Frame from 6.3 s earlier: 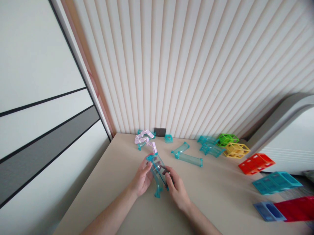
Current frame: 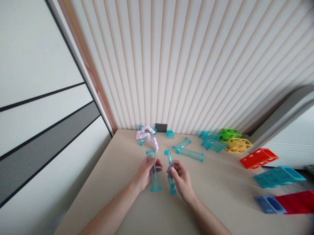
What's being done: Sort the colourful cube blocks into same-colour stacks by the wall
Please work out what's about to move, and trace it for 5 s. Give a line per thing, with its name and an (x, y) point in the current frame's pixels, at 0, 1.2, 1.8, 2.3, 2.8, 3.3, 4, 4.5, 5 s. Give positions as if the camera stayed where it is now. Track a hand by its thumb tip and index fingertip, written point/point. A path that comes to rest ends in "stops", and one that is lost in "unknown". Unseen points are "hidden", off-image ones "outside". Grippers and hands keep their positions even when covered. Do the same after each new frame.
wavy clear teal half-tube: (154, 171) (162, 174) (161, 175) (162, 174) (156, 162) (157, 156) (162, 158) (164, 159) (170, 160)
wavy clear teal half-tube: (171, 171) (168, 173) (170, 173) (170, 171) (159, 159) (159, 152) (164, 155) (166, 156) (171, 156)
left hand: (156, 158)/(157, 161) (162, 164)/(165, 163) (161, 163)/(164, 163) (162, 163)/(164, 164) (152, 156)/(152, 155) (152, 156)/(147, 149) (146, 152)/(150, 151) (147, 154)/(150, 149) (157, 162)/(156, 154)
right hand: (171, 166)/(169, 166) (169, 164)/(166, 166) (170, 163)/(167, 168) (169, 164)/(166, 165) (159, 176)/(160, 161) (169, 166)/(171, 156) (177, 160)/(179, 149) (180, 159)/(179, 149) (184, 158)/(182, 148)

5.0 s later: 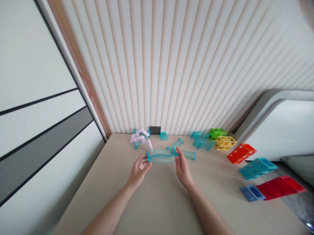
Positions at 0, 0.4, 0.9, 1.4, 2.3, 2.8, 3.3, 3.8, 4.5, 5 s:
wavy clear teal half-tube: (162, 157) (168, 163) (173, 177) (176, 179) (210, 159) (215, 161) stops
wavy clear teal half-tube: (162, 154) (168, 160) (173, 174) (176, 176) (210, 157) (215, 159) stops
straight clear teal half-tube: (186, 154) (186, 154) (186, 154) (186, 154) (186, 154) (186, 154) (186, 154) (186, 154) (180, 157) (168, 167)
left hand: (151, 162)/(150, 155) (158, 169)/(156, 160) (167, 182)/(166, 171) (168, 184)/(168, 171) (165, 180)/(167, 183) (166, 181)/(168, 184) (160, 174)/(162, 177) (159, 174)/(162, 177) (158, 173)/(163, 170) (157, 171)/(160, 161)
right hand: (176, 157)/(175, 148) (182, 166)/(180, 154) (178, 183)/(170, 163) (183, 188)/(173, 167) (218, 165)/(210, 155) (215, 164)/(208, 151) (165, 167)/(159, 163) (175, 157)/(170, 152) (175, 159)/(172, 152) (161, 174)/(159, 162)

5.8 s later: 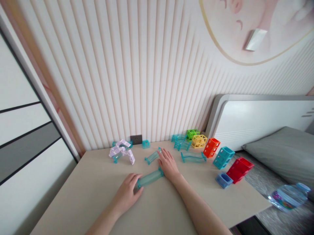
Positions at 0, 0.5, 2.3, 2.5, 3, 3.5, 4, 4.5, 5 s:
wavy clear teal half-tube: (193, 158) (193, 158) (193, 158) (193, 158) (193, 158) (193, 158) (190, 159) (172, 153) (160, 142)
wavy clear teal half-tube: (193, 156) (193, 156) (193, 156) (193, 156) (193, 156) (193, 156) (190, 157) (172, 152) (160, 141)
straight clear teal half-tube: (150, 178) (148, 185) stops
straight clear teal half-tube: (153, 157) (149, 164) stops
right hand: (161, 159)/(159, 151) (162, 162)/(157, 156) (166, 154)/(166, 150) unknown

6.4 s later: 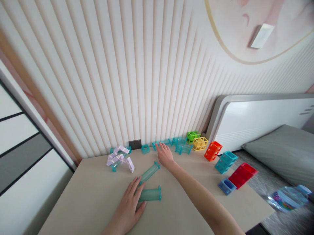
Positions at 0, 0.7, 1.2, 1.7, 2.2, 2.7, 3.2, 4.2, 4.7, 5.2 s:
straight clear teal half-tube: (149, 195) (149, 195) (149, 195) (142, 193) (140, 194) (141, 191) (143, 188) stops
straight clear teal half-tube: (149, 173) (149, 173) (148, 177) (147, 176) (140, 190) (141, 187) (143, 184) stops
left hand: (141, 199)/(145, 183) (140, 199)/(146, 185) (138, 199)/(142, 190) (133, 190)/(125, 171) (132, 202)/(134, 183) (129, 198)/(132, 181) (129, 196)/(131, 179) (129, 198)/(131, 182) (128, 198)/(131, 181) (112, 161)/(117, 154)
right hand: (159, 154)/(156, 144) (158, 173)/(154, 163) (157, 177)/(154, 167) (156, 179)/(154, 174) (152, 192)/(150, 184) (151, 193)/(148, 181) (154, 186)/(149, 178) (154, 189)/(150, 175) stops

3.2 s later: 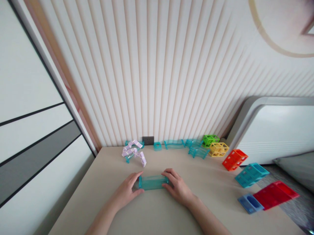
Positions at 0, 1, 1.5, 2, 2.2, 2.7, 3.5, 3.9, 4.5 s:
folded pink and white paper strip: (133, 151) (133, 151) (133, 151) (133, 151) (135, 151) (128, 146) (106, 168) (115, 162) (122, 155)
clear teal track piece: (130, 157) (130, 157) (130, 157) (130, 157) (130, 157) (130, 157) (132, 158) (145, 143) (163, 142)
clear teal track piece: (135, 144) (135, 144) (135, 144) (135, 144) (135, 144) (135, 144) (135, 144) (140, 150) (154, 158)
left hand: (140, 189)/(143, 173) (140, 190)/(143, 175) (139, 190)/(142, 174) (127, 153)/(131, 147) (128, 153)/(132, 149) (119, 154)/(120, 150) (97, 178)/(100, 173) (109, 169)/(111, 165) (117, 161)/(119, 155)
right hand: (164, 184)/(160, 175) (164, 187)/(161, 173) (164, 188)/(161, 171) (164, 186)/(161, 172) (164, 186)/(161, 172) (164, 187)/(161, 171) (136, 155)/(133, 153) (145, 149)/(144, 147) (163, 142)/(159, 144)

